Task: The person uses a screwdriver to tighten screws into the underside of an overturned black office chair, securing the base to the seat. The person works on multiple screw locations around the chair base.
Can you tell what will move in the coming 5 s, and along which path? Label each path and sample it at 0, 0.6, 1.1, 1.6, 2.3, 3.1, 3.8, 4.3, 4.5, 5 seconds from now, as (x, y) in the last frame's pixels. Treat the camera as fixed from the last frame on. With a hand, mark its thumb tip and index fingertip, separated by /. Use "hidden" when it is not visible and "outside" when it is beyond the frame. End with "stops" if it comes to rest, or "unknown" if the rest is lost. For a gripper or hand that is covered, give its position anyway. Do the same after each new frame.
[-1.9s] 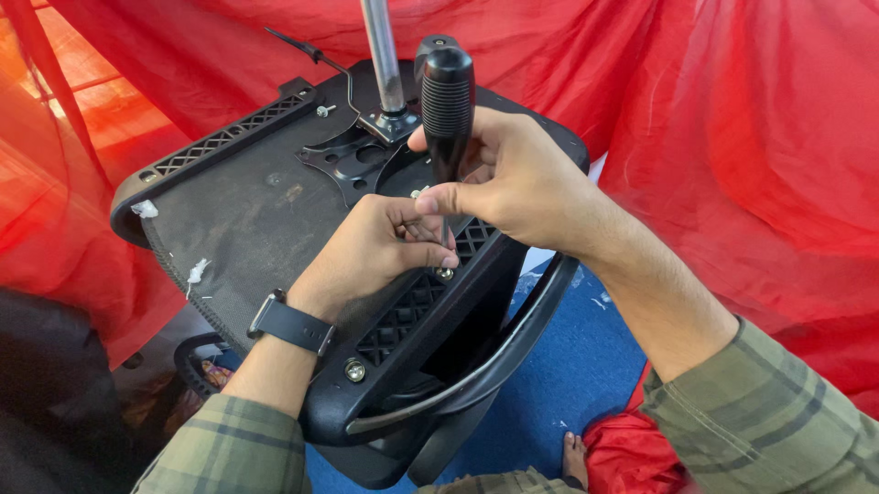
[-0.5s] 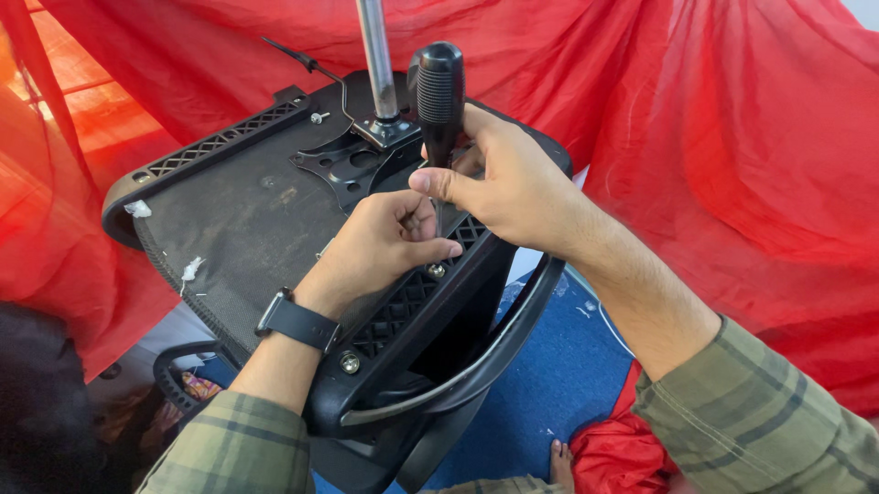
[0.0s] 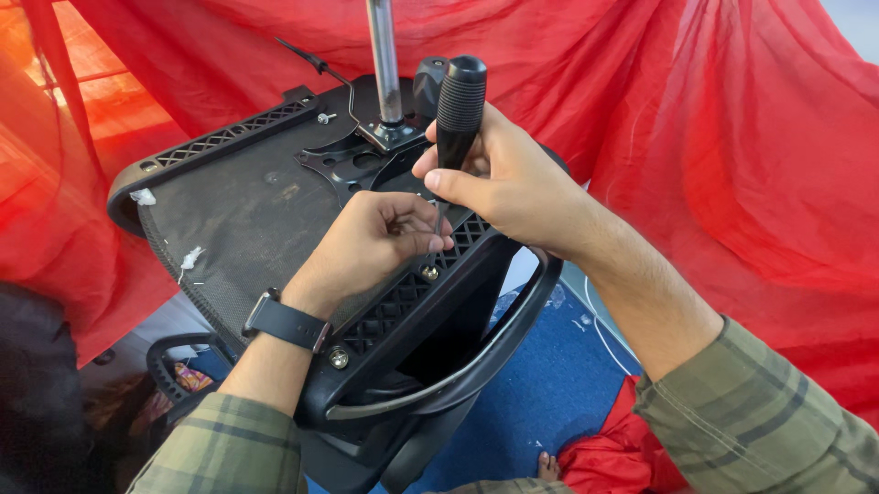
large black-handled screwdriver: (453, 154) (458, 158) (462, 164) (450, 157) (463, 140) (464, 143) (470, 150) (474, 141) (458, 138) (464, 134)
silver screw: (430, 273) (430, 273) (430, 273) hidden hidden (457, 264) (454, 262) (451, 261) stops
left hand: (443, 241)/(447, 232) (448, 252)/(434, 257) (458, 266)/(430, 258) (448, 277)/(446, 268) (464, 270)/(452, 252) (471, 253)/(442, 256) (476, 267)/(434, 254) (474, 248)/(448, 241) (475, 249)/(435, 242) (463, 240)/(458, 231)
right hand: (435, 178)/(432, 137) (445, 179)/(435, 130) (470, 187)/(441, 118) (444, 175)/(435, 117) (456, 167)/(439, 117) (444, 179)/(440, 144) (453, 190)/(438, 137) (439, 170)/(442, 163) (449, 166)/(443, 130) (440, 177)/(438, 147)

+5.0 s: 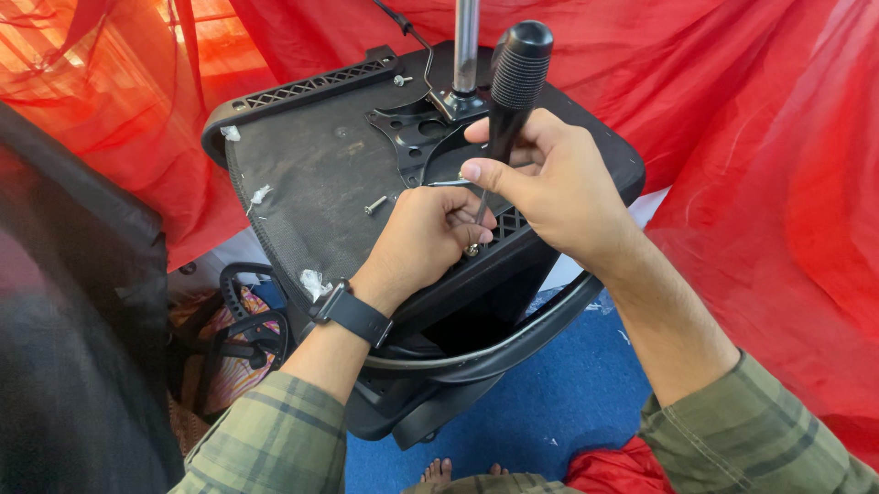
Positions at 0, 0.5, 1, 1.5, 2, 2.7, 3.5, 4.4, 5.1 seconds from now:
large black-handled screwdriver: (505, 129) (500, 133) (495, 127) (491, 128) (487, 126) (495, 125) (481, 121) (514, 123) (516, 121)
left hand: (490, 235)/(488, 225) (499, 242)/(467, 228) (483, 248)/(484, 238) (501, 256)/(483, 243) (502, 251)/(472, 241) (499, 238)/(484, 227) (509, 241)/(475, 236) (509, 241)/(472, 234) (502, 234)/(480, 233)
right hand: (473, 169)/(478, 138) (471, 172)/(473, 144) (477, 154)/(477, 135) (477, 153)/(481, 113) (463, 166)/(471, 147) (461, 164)/(490, 121) (458, 161)/(472, 132) (486, 143)/(496, 108) (482, 142)/(500, 117)

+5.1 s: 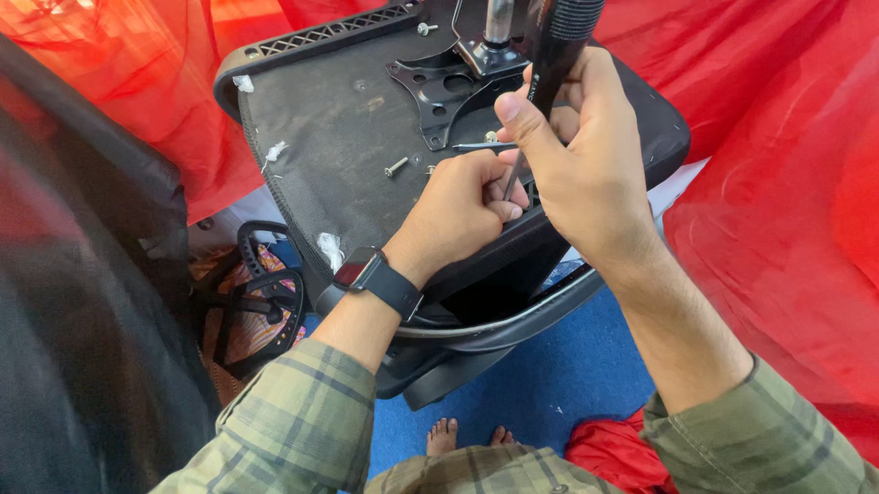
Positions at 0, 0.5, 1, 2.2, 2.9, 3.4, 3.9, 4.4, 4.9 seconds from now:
large black-handled screwdriver: (547, 80) (531, 84) (505, 100) (550, 91) (544, 85) (548, 90) (542, 95) (520, 99) (542, 90)
left hand: (519, 206)/(495, 204) (524, 216)/(516, 210) (523, 215)/(513, 212) (527, 212)/(500, 209) (528, 216)/(505, 213) stops
right hand: (506, 102)/(529, 74) (525, 115)/(511, 83) (481, 139)/(489, 100) (515, 109)/(515, 92) (533, 113)/(520, 84) (506, 125)/(515, 83) (528, 129)/(515, 93) (491, 107)/(511, 70) (501, 88)/(509, 99)

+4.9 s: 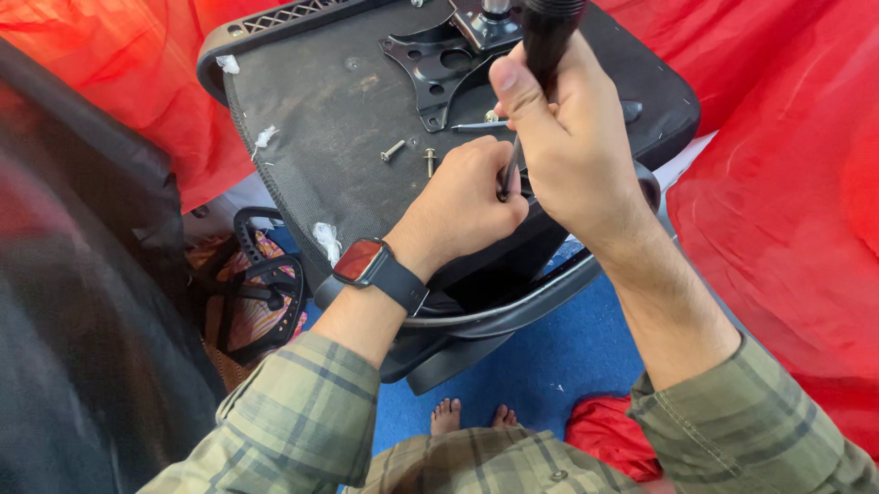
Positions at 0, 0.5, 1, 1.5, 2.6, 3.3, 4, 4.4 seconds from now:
large black-handled screwdriver: (540, 63) (521, 61) (529, 65) (530, 61) (517, 63) (534, 60) (531, 61) (527, 66)
right hand: (496, 61)/(505, 74) (513, 80)/(507, 50) (492, 91)/(501, 90) (511, 80)/(509, 44) (488, 84)/(505, 50) (501, 96)/(505, 89) (516, 88)/(505, 61) (486, 90)/(498, 77)

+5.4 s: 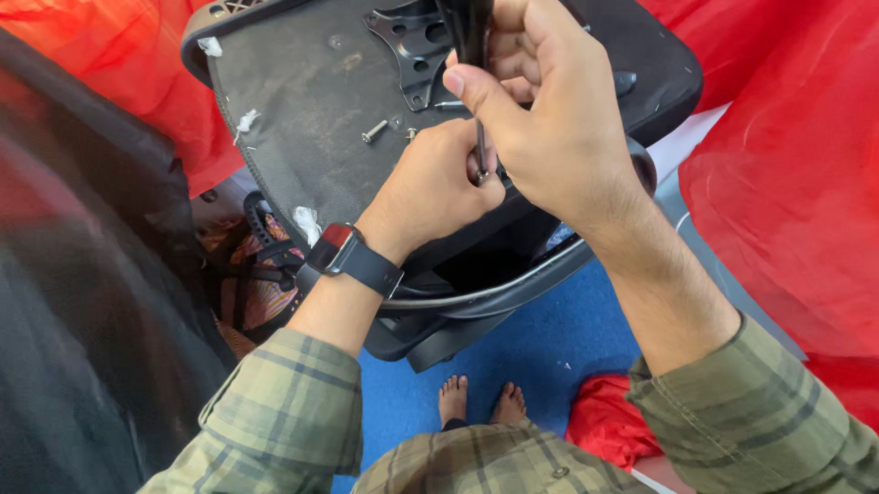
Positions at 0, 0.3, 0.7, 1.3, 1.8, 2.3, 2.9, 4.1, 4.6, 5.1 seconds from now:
large black-handled screwdriver: (471, 44) (493, 45) (475, 67) hidden hidden hidden (492, 68) (476, 42) (468, 51) (461, 45)
left hand: (496, 182)/(483, 171) (494, 180)/(482, 163) (496, 177)/(498, 151) (503, 174)/(496, 138) (502, 169)/(495, 141) (506, 168)/(499, 129) (513, 174)/(476, 153) (487, 180)/(483, 163) (503, 179)/(486, 157) (504, 179)/(479, 163)
right hand: (455, 69)/(463, 25) (485, 67)/(478, 45) (428, 79)/(454, 62) (455, 84)/(436, 99) (438, 104)/(414, 112) (451, 90)/(437, 122) (494, 69)/(488, 86) (443, 95)/(451, 72) (446, 84)/(449, 77) (436, 73)/(439, 25)

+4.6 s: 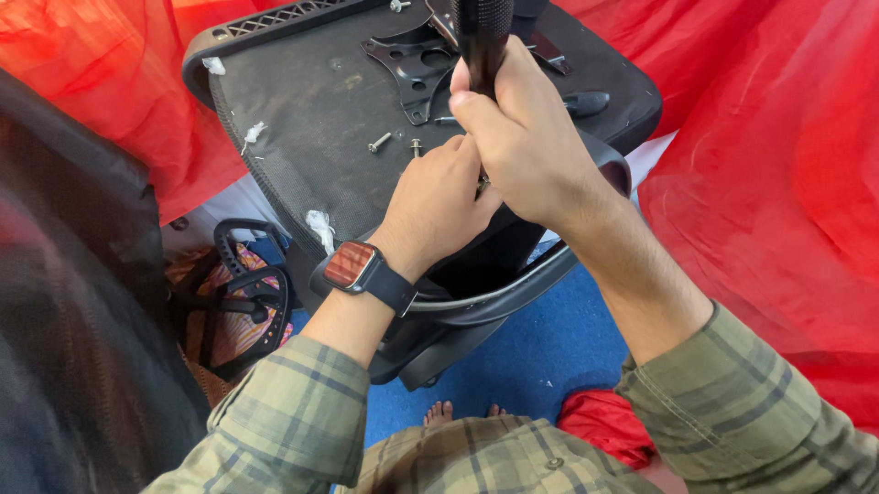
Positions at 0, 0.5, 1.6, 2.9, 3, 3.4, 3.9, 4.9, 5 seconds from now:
large black-handled screwdriver: (482, 66) (476, 61) (518, 56) (542, 35) (567, 24) (629, 3) (620, 2) (464, 75) (452, 85)
silver screw: (482, 182) hidden hidden (474, 185) (470, 175) (426, 163) (376, 149) hidden hidden
left hand: (501, 183)/(484, 164) (501, 183)/(478, 170) (502, 176)/(479, 166) (487, 184)/(465, 176) (489, 172)/(462, 168) (387, 155)/(382, 152) (374, 163)/(374, 141) (407, 217)/(407, 206) (408, 217)/(408, 204)
right hand: (462, 94)/(464, 88) (454, 84)/(457, 44) (507, 73)/(496, 63) (511, 53)/(514, 21) (543, 31)/(547, 4) outside outside (429, 94)/(445, 76) (416, 106)/(432, 84)

